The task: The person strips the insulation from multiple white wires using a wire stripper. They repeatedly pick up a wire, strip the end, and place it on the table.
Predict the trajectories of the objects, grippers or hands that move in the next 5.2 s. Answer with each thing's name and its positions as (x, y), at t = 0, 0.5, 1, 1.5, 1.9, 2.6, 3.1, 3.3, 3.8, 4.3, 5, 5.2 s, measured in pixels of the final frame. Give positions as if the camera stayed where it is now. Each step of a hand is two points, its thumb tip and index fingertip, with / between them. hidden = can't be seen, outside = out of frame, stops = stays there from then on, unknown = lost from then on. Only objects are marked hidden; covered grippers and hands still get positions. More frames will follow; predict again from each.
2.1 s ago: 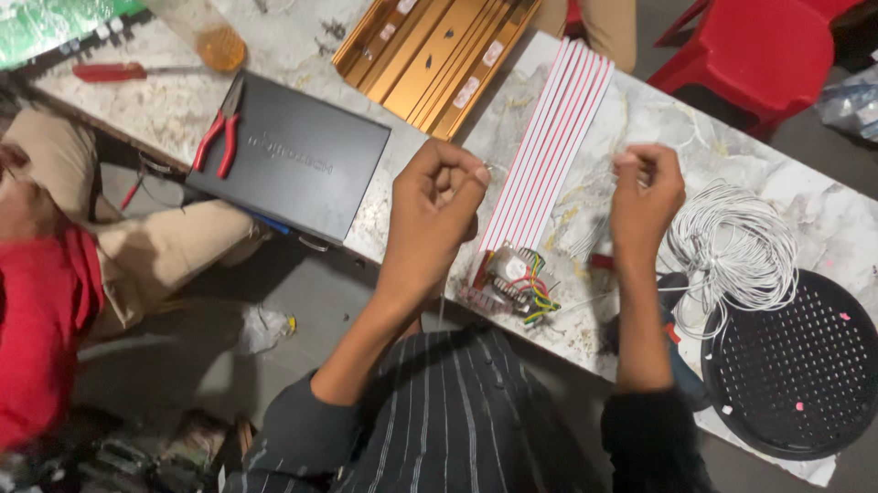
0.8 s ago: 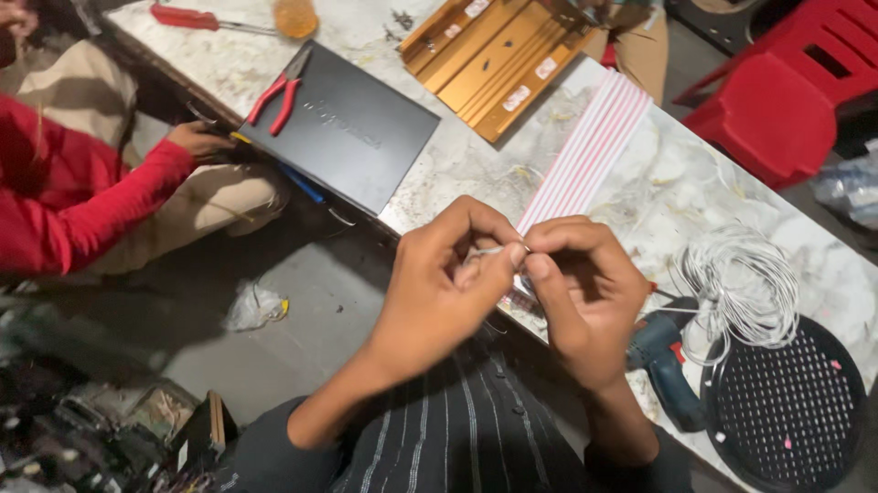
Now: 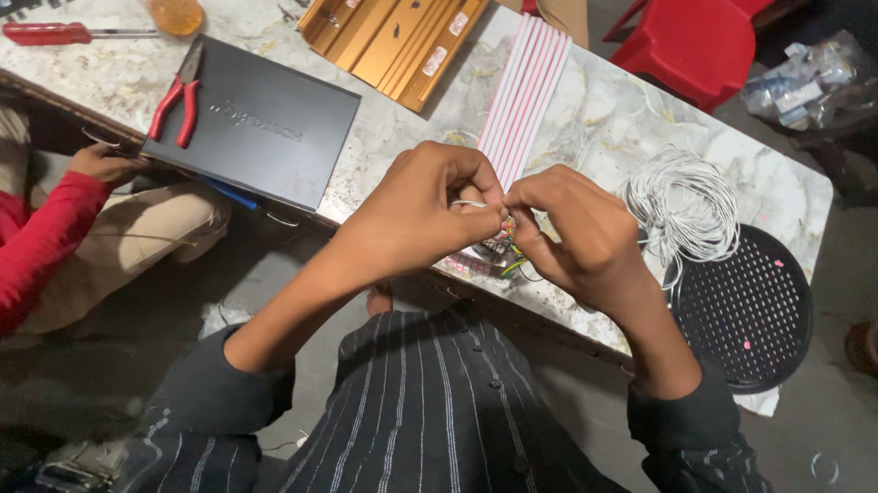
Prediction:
black wire stripper with red and blue handles: hidden hidden hidden hidden outside outside outside outside outside (564, 117) (619, 110) (610, 119)
short white wire: (471, 204) (524, 240) (508, 232) (509, 248) (384, 215) (373, 160) (376, 171) (374, 173) (443, 28) (544, 65) (515, 139) (505, 153)
left hand: (492, 220)/(487, 216) (523, 253)/(507, 260) (542, 240)/(541, 245) (512, 253)/(502, 259) (435, 150)/(434, 154) (402, 124)/(403, 127) (391, 118)/(392, 121) (391, 120)/(391, 122) (465, 15)/(466, 17) (551, 52)/(549, 59) (533, 128)/(533, 128) (529, 136)/(531, 137)
right hand: (514, 210)/(520, 196) (556, 227)/(566, 224) (593, 240)/(591, 228) (534, 248)/(536, 227) (597, 8)/(583, 15) outside outside outside (592, 36)/(570, 36) (543, 128)/(558, 67) (550, 118)/(592, 87) (547, 129)/(586, 102)

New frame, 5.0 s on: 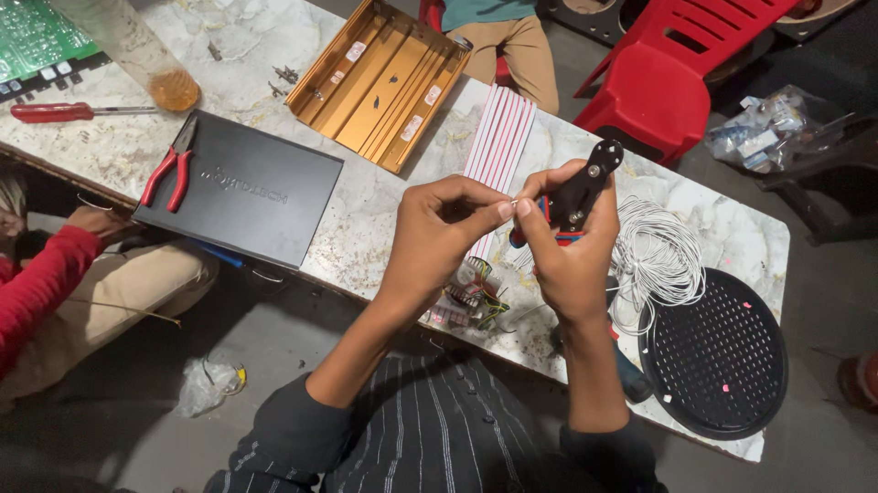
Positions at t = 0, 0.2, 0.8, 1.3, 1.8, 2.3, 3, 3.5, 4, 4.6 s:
black wire stripper with red and blue handles: (579, 194) (572, 203) (580, 221) (589, 222) (587, 229) (540, 241) (543, 242) (547, 244) (578, 254) (584, 243)
short white wire: (494, 219) (485, 232) (458, 275) (472, 269) (495, 237) (476, 227) (484, 234) (487, 238) (478, 293) (504, 269)
left hand: (508, 211)/(508, 210) (504, 219)/(507, 218) (499, 227)/(507, 227) (504, 224)/(512, 225) (511, 223)/(517, 218) (500, 225)/(502, 219) (516, 234)/(515, 225) (518, 229)/(507, 231) (512, 225)/(508, 229) (542, 260)/(537, 264)
right hand: (522, 202)/(555, 178) (519, 212)/(550, 190) (511, 227)/(550, 208) (535, 220)/(574, 198) (525, 215)/(556, 210) (525, 249)/(529, 214) (530, 242)/(547, 228) (537, 240)/(547, 223) (540, 256)/(544, 239) (551, 250)/(548, 249)

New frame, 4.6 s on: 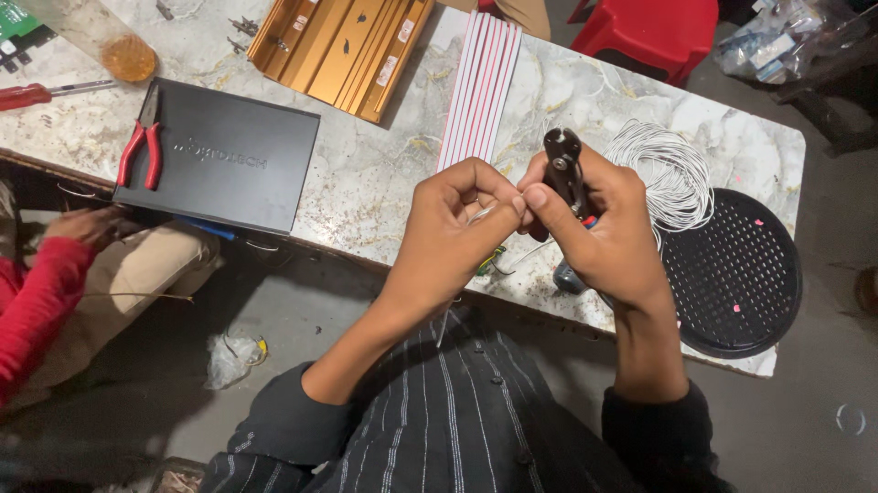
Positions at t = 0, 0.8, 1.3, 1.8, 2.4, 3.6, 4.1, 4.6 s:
black wire stripper with red and blue handles: (567, 178) (583, 196) (576, 187) (636, 271) (689, 306) (713, 175) (632, 201) (623, 207)
short white wire: (480, 216) (495, 255) (521, 230) (393, 174) hidden (369, 183) stops
short white wire: hidden hidden hidden hidden hidden (628, 159) (568, 169) (558, 187)
left hand: (521, 203)/(516, 207) (511, 184)/(513, 194) (515, 181)/(519, 188) (392, 157)/(387, 156) (532, 122)/(526, 115) (630, 159)/(637, 147) (570, 174)/(559, 168) (562, 189)/(553, 177)
right hand: (529, 190)/(527, 189) (525, 196)/(536, 184) (538, 181)/(539, 182) (621, 253)/(622, 241) (686, 289)/(681, 280) (635, 162)/(669, 140) (568, 171)/(610, 159) (556, 186)/(600, 171)

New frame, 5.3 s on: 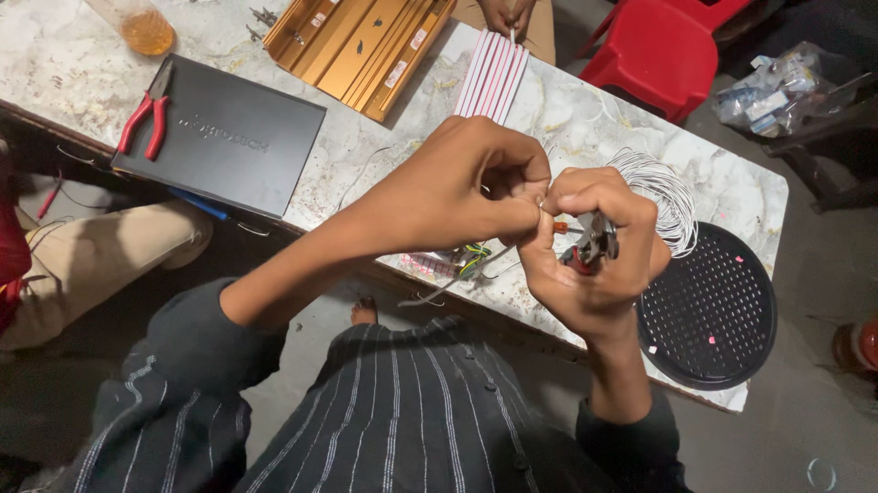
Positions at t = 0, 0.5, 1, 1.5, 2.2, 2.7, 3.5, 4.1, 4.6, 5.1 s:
black wire stripper with red and blue handles: (594, 241) (586, 245) (575, 249) (580, 242) (577, 224) (539, 205) (540, 214) (539, 210) (533, 202) (573, 216)
short white wire: (473, 271) (529, 217) (429, 246) (520, 218) (524, 189) (475, 192) (487, 205) (483, 203) (491, 190) (502, 196)
left hand: (535, 213)/(527, 200) (532, 202)/(522, 206) (526, 202)/(517, 216) (534, 171)/(540, 185) (529, 181)/(539, 187) (515, 167)/(513, 165) (529, 181)/(524, 169) (527, 179)/(522, 172) (520, 170)/(513, 163) (535, 200)/(538, 196)
right hand: (527, 207)/(575, 193) (530, 207)/(579, 193) (527, 203)/(571, 207) (549, 202)/(586, 202) (541, 188)/(577, 189) (518, 201)/(526, 180) (523, 214)/(532, 200) (525, 209)/(541, 207) (513, 204)/(526, 204) (536, 213)/(548, 195)

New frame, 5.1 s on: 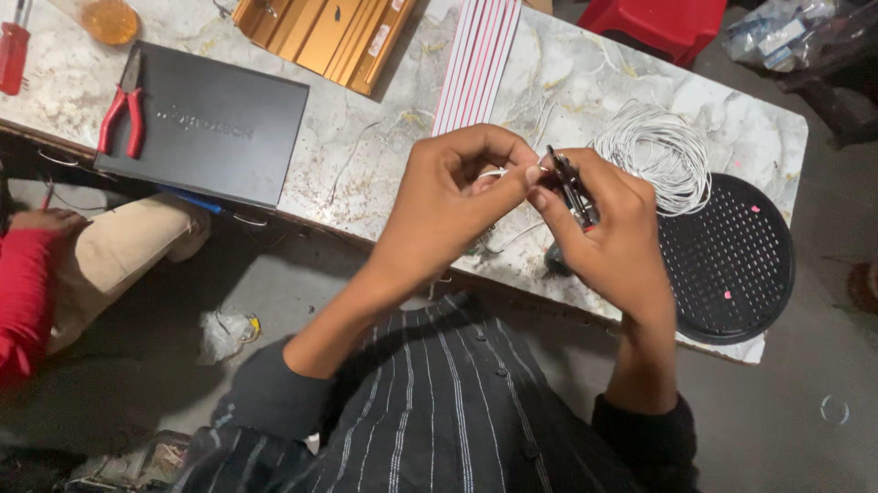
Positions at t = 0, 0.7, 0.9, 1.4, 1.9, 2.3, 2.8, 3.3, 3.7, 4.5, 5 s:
black wire stripper with red and blue handles: (572, 189) (570, 209) (569, 209) (569, 205) (569, 205) (660, 176) (556, 218) (559, 201) (547, 202) (544, 212) (572, 208)
short white wire: (494, 174) (492, 188) (492, 188) (492, 186) (499, 182) (484, 194) (468, 189) (470, 206) (470, 208) (478, 223) (466, 217)
left hand: (529, 176)/(533, 171) (536, 190)/(533, 189) (535, 190)/(531, 190) (530, 192)/(527, 194) (543, 188)/(538, 189) (522, 197)/(520, 193) (505, 183)/(503, 180) (503, 204)/(502, 198) (503, 205)/(495, 201) (505, 215)/(509, 212) (501, 206)/(503, 201)
right hand: (533, 189)/(544, 168) (534, 215)/(547, 194) (539, 213)/(551, 195) (544, 212)/(563, 195) (526, 222)/(544, 211) (619, 160)/(623, 162) (531, 222)/(526, 204) (518, 200)/(516, 196) (516, 198)/(523, 196) (521, 203)/(531, 194) (536, 195)/(539, 183)

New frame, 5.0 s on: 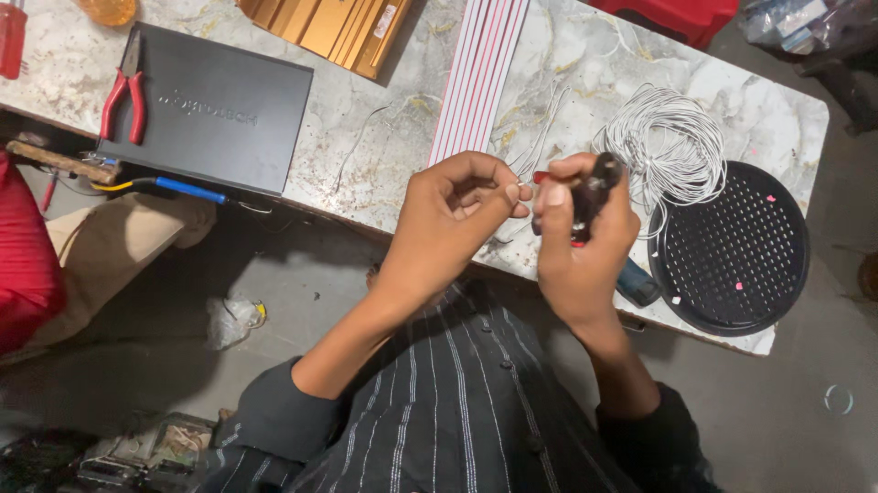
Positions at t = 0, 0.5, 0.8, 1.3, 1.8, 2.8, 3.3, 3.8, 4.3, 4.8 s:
black wire stripper with red and blue handles: (590, 199) (487, 223) (470, 233) (555, 265) (666, 279) (796, 132) (558, 135) (622, 175) (626, 181) (592, 179)
short white wire: (477, 205) (434, 213) (378, 154) hidden hidden hidden (362, 157) stops
short white wire: hidden hidden hidden hidden hidden (689, 193) (494, 179) (548, 182) (559, 191) (540, 191)
left hand: (515, 194)/(517, 190) (418, 138)/(421, 135) (369, 106)/(372, 108) (416, 87)/(408, 85) (557, 72)/(552, 63) (695, 112)/(695, 104) (489, 143)/(498, 138) (560, 159)/(554, 153) (569, 162)/(568, 167) (562, 151)/(548, 154)
right hand: (553, 183)/(555, 171) (455, 231)/(462, 199) (450, 248)/(452, 227) (530, 266)/(527, 251) (645, 267)/(641, 257) (728, 115)/(775, 96) (496, 139)/(526, 112) (562, 165)/(604, 137) (575, 166)/(613, 139) (564, 164)/(597, 139)

